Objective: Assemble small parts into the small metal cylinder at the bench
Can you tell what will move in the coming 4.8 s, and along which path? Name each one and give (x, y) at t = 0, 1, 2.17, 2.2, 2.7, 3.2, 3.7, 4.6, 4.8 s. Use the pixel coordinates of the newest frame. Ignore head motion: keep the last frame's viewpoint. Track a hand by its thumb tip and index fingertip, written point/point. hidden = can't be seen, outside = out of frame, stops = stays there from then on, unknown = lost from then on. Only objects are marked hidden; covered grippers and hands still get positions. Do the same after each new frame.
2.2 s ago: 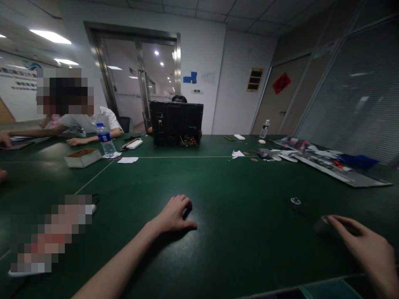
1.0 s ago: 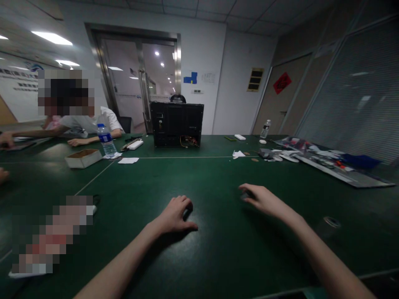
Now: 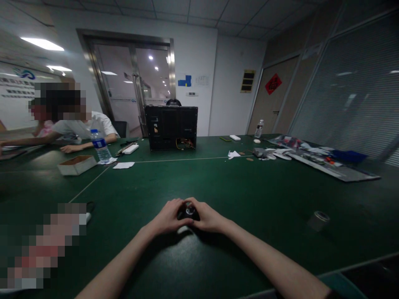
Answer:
left hand: (192, 222)/(189, 208) (191, 210)/(190, 212) (190, 216)/(187, 211) (190, 216)/(187, 211) (191, 214)/(187, 211) (189, 216)/(188, 209) (187, 216)/(186, 211) (189, 211)/(186, 207) (190, 210)/(187, 207)
right hand: (188, 225)/(183, 205) (191, 223)/(186, 202) (195, 217)/(186, 198) (195, 217)/(186, 198) (192, 217)/(187, 198) (196, 214)/(187, 203) (196, 213)/(190, 210) (193, 214)/(188, 204) (193, 213)/(187, 203)

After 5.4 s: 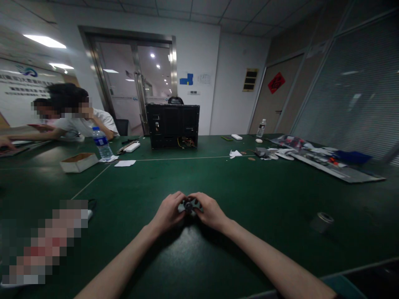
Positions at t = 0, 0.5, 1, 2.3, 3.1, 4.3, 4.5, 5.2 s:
left hand: (186, 211)/(189, 203) (189, 209)/(189, 202) (188, 208)/(191, 202) (191, 207)/(189, 203) (194, 212)/(190, 206) (191, 210)/(195, 201) (192, 209)/(192, 201) (188, 200)/(190, 195)
right hand: (196, 210)/(188, 199) (197, 204)/(191, 201) (196, 200)/(193, 201) (195, 210)/(191, 204) (195, 212)/(192, 207) (194, 211)/(192, 206) (191, 212)/(195, 210) (191, 209)/(191, 207)

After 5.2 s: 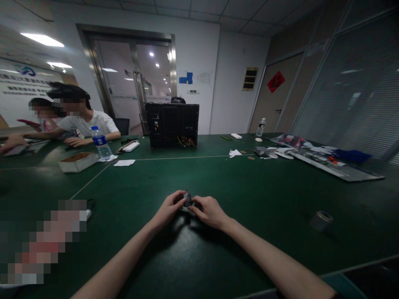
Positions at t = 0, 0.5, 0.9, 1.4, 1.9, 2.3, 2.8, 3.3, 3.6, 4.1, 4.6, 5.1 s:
small metal cylinder with patterned end: (188, 199) (188, 200) (187, 201) (186, 201) (187, 204) (186, 209) (188, 209) (186, 206) (186, 207) (185, 208) (217, 186) (287, 197)
left hand: (188, 200)/(190, 194) (189, 203)/(193, 196) (191, 208)/(191, 196) (190, 210)/(191, 198) (188, 213)/(191, 202) (189, 216)/(192, 210) (191, 215)/(193, 210) (191, 213)/(190, 206) (191, 214)/(189, 207) (188, 221)/(188, 206) (192, 225)/(188, 205) (192, 225)/(189, 205)
right hand: (190, 208)/(191, 207) (189, 210)/(192, 209) (190, 212)/(192, 209) (190, 212)/(192, 209) (192, 213)/(192, 209) (190, 211)/(188, 206) (191, 208)/(190, 206) (198, 212)/(195, 210) (198, 212)/(195, 208) (187, 215)/(185, 204) (216, 190)/(214, 186) (285, 199)/(285, 198)

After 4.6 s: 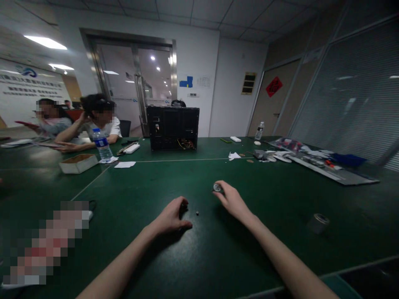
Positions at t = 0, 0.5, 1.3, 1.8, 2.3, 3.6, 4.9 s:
small metal cylinder with patterned end: (218, 188) (285, 199) stops
tiny metal part: (198, 213) (198, 213) (193, 211) (191, 209) (189, 208) hidden hidden
right hand: (216, 192)/(214, 188) (283, 201)/(284, 200) (201, 219)/(196, 211) (192, 211)/(190, 211) (194, 205)/(189, 210) unknown

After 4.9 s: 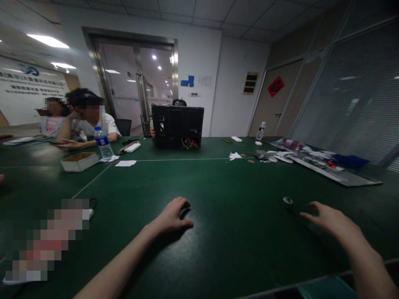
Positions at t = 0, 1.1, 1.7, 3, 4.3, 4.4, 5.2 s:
left hand: (193, 225)/(191, 208) (191, 226)/(191, 206) (190, 221)/(190, 207) (191, 212)/(190, 213) (190, 210)/(189, 208) (190, 209)/(188, 208) (188, 206)/(188, 209)

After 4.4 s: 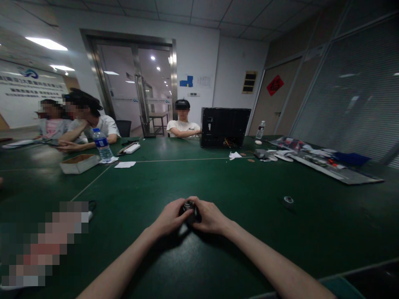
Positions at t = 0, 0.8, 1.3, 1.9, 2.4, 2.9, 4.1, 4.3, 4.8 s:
left hand: (192, 211)/(191, 210) (191, 207)/(190, 210) (193, 211)/(190, 209) (192, 210)/(190, 209) (190, 210)/(190, 207) (194, 210)/(193, 208) (189, 197)/(190, 222) stops
right hand: (194, 224)/(187, 202) (193, 222)/(187, 201) (193, 224)/(187, 201) (193, 226)/(188, 201) (197, 217)/(189, 202) (197, 218)/(191, 199) (192, 211)/(192, 207) (193, 208)/(191, 208) (193, 212)/(192, 205)

